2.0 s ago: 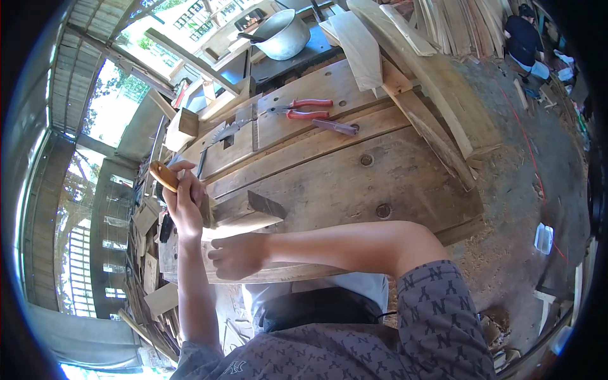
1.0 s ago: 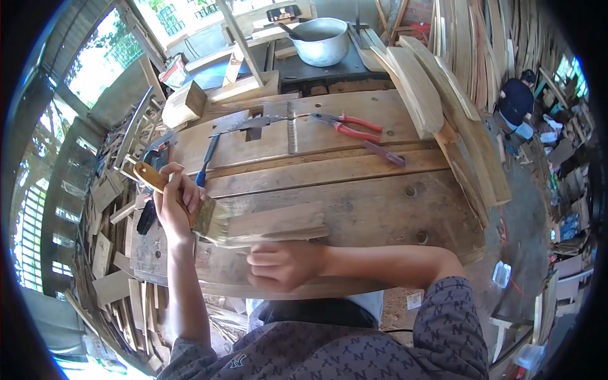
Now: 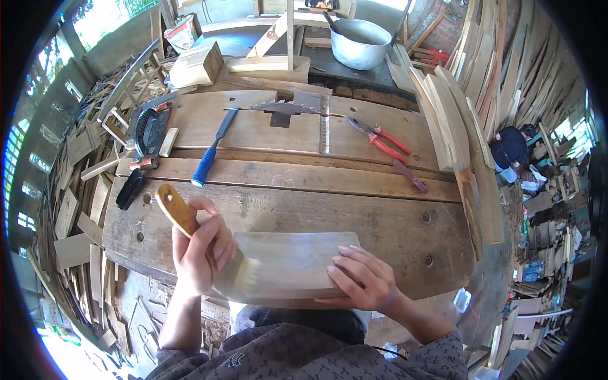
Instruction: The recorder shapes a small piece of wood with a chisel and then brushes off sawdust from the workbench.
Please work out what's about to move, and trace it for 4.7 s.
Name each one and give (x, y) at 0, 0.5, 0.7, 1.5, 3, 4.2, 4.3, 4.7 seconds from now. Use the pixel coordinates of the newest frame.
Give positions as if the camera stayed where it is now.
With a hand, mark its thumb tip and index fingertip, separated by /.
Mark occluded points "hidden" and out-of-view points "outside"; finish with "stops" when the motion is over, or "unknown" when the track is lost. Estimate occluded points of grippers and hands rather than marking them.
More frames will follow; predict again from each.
paintbrush with orange wooden handle: (207, 242) (217, 250) (202, 241) (263, 274) (239, 271) (328, 221) (322, 228) (345, 200)
flat wooden block: (290, 266) (291, 257) (283, 257) (288, 255) (296, 250) (292, 253) (292, 250) (302, 222)
left hand: (207, 219)/(209, 208) (213, 221)/(212, 211) (203, 217)/(203, 207) (267, 261)/(272, 253) (276, 273)/(257, 229) (288, 282)/(266, 230) (287, 281)/(267, 229) (296, 254)/(279, 201)
right hand: (321, 293)/(334, 268) (316, 287)/(321, 262) (311, 288)/(314, 264) (312, 280)/(311, 247) (228, 267)/(229, 267) (313, 219)/(323, 219) (314, 224)/(321, 224) (324, 201)/(331, 192)

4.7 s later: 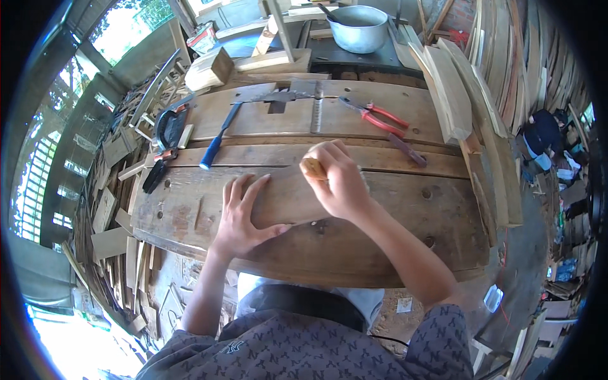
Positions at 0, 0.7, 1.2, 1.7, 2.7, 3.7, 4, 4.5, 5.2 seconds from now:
paintbrush with orange wooden handle: (323, 173) (334, 174) (337, 162) (305, 132) (292, 144) (324, 119) (289, 167) (301, 133) (276, 149)
flat wooden block: (288, 198) (305, 183) (296, 170) (271, 146) (288, 128) (278, 133) (275, 126) (269, 136) (269, 137)
left hand: (284, 228)/(265, 178) (279, 217)/(273, 164) (288, 210)/(279, 156) (308, 187)/(291, 130) (299, 191)/(291, 135) (301, 191)/(292, 135) (299, 191)/(282, 127) (302, 192)/(284, 128) (301, 193)/(299, 146)
right hand: (302, 175)/(307, 166) (307, 173)/(311, 160) (317, 154)/(320, 147) (294, 116)/(293, 126) (290, 121)/(292, 138) (316, 120)/(321, 118) (284, 179)/(282, 170) (300, 141)/(293, 129) (278, 146)/(274, 141)

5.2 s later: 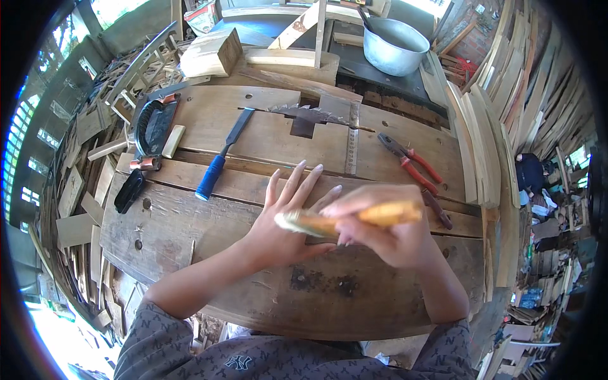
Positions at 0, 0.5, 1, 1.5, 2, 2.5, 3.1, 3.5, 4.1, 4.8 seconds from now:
paintbrush with orange wooden handle: (340, 220) (341, 199) (358, 188) (335, 217) (315, 226) (307, 190) (339, 210) (341, 211) stops
left hand: (330, 247)/(336, 191) (325, 248)/(333, 196) (324, 245)/(334, 195) (333, 246)/(317, 212) (319, 228)/(316, 215) (321, 212)/(302, 208) (184, 228)/(180, 216) (195, 266)/(195, 236) (144, 250)/(141, 239) (205, 261)/(195, 260)
right hand: (344, 218)/(337, 207) (335, 209)/(330, 189) (357, 187)/(354, 174) (322, 225)/(327, 211) (348, 166)/(341, 160) (354, 172)/(337, 174) (327, 181)/(337, 178) (331, 180)/(341, 178) stops

